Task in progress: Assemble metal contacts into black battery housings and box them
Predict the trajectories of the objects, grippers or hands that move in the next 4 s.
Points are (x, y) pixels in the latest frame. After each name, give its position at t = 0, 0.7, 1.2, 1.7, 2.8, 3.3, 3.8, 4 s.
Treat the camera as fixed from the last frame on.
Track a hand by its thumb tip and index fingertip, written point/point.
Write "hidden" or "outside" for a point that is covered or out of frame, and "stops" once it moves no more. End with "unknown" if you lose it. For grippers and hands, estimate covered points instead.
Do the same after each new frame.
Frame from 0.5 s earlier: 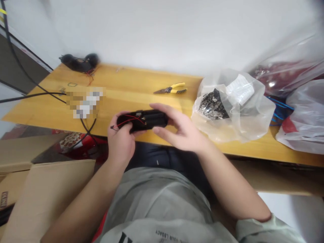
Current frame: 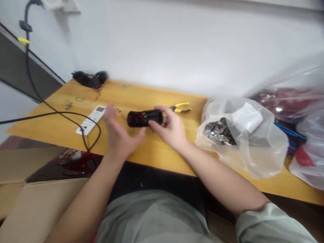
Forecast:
black battery housing with wires: (145, 119) (171, 101) (173, 100) (167, 106) (161, 110) (162, 115) (170, 110) (171, 109)
left hand: (145, 130)/(122, 107) (171, 90)/(180, 103) (176, 109)/(175, 97) (162, 110)/(175, 95) (172, 120)/(176, 108) (174, 118)/(177, 108) (171, 123)/(177, 109) (174, 125)/(175, 112)
right hand: (149, 123)/(152, 110) (181, 110)/(186, 98) (169, 111)/(172, 104) (173, 113)/(167, 105) (167, 110)/(167, 108) (169, 113)/(168, 113) (170, 112)/(170, 116) (173, 110)/(174, 117)

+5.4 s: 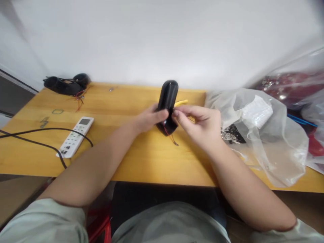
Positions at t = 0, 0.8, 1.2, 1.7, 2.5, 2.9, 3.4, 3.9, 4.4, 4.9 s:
black battery housing with wires: (167, 108) (165, 108) (165, 109) (168, 117) (180, 122) (174, 123) (173, 119) (173, 124) (174, 129) (176, 127)
right hand: (176, 113)/(172, 111) (175, 115)/(172, 114) (175, 116)/(172, 116) (176, 116)/(174, 115) (169, 121)/(185, 118) (176, 118)/(176, 108) (180, 119)/(174, 123) (181, 121)/(183, 131) (178, 126)/(180, 136) (180, 130)/(184, 137)

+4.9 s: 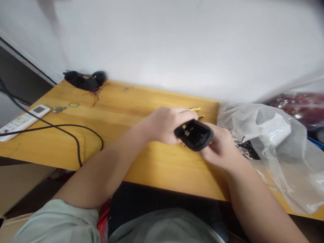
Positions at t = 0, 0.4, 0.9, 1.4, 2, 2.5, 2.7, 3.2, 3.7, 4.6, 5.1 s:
black battery housing with wires: (194, 134) (194, 134) (189, 127) (185, 124) (186, 129) (194, 135) (197, 135) (197, 143) (199, 141) (176, 129) (176, 123)
left hand: (186, 134)/(195, 125) (187, 135)/(196, 126) (190, 133)/(198, 120) (195, 141)/(203, 123) (191, 140)/(202, 126) (185, 136)/(195, 127) (186, 134)/(195, 123) (186, 140)/(195, 135) (185, 139)/(193, 133) (187, 144)/(199, 128) unknown
right hand: (199, 138)/(203, 146) (196, 137)/(200, 146) (194, 129)/(195, 143) (201, 132)/(204, 145) (197, 133)/(201, 144) (193, 134)/(199, 145) (195, 135)/(198, 144) (198, 141)/(205, 151) (197, 141)/(203, 148) (199, 137)/(211, 152) (200, 137)/(213, 151)

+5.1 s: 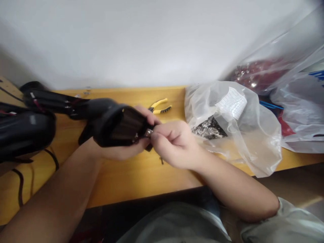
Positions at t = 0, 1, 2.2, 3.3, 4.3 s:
black battery housing with wires: (126, 130) (113, 113) (129, 120) (134, 107) (135, 107)
metal contact with red wire: (149, 133) (151, 131) (150, 125) hidden hidden
right hand: (153, 140)/(168, 152) (152, 137)/(167, 152) (150, 134)/(165, 147) (187, 164)/(187, 167) (184, 171)/(186, 176)

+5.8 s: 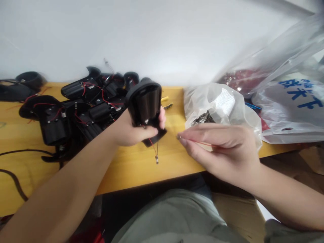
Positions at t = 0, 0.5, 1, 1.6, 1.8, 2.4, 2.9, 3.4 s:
black battery housing with wires: (146, 108) (150, 107) (148, 105) (146, 105) (145, 106) (147, 115) (96, 87) (105, 87)
metal contact with red wire: (179, 137) hidden hidden (184, 182) (184, 181) (170, 143) (143, 99) (151, 103)
left hand: (159, 134)/(162, 123) (158, 133)/(161, 122) (154, 128)/(155, 120) (151, 128)/(154, 120) (151, 128)/(153, 119) (161, 138)/(164, 126) (142, 103)/(137, 95) (151, 102)/(146, 100)
right hand: (184, 141)/(177, 146) (191, 169)/(188, 169) (189, 175)/(190, 184) (184, 175)/(192, 182) (185, 178)/(187, 177) (176, 140)/(172, 153) (147, 95)/(146, 110) (153, 105)/(151, 111)

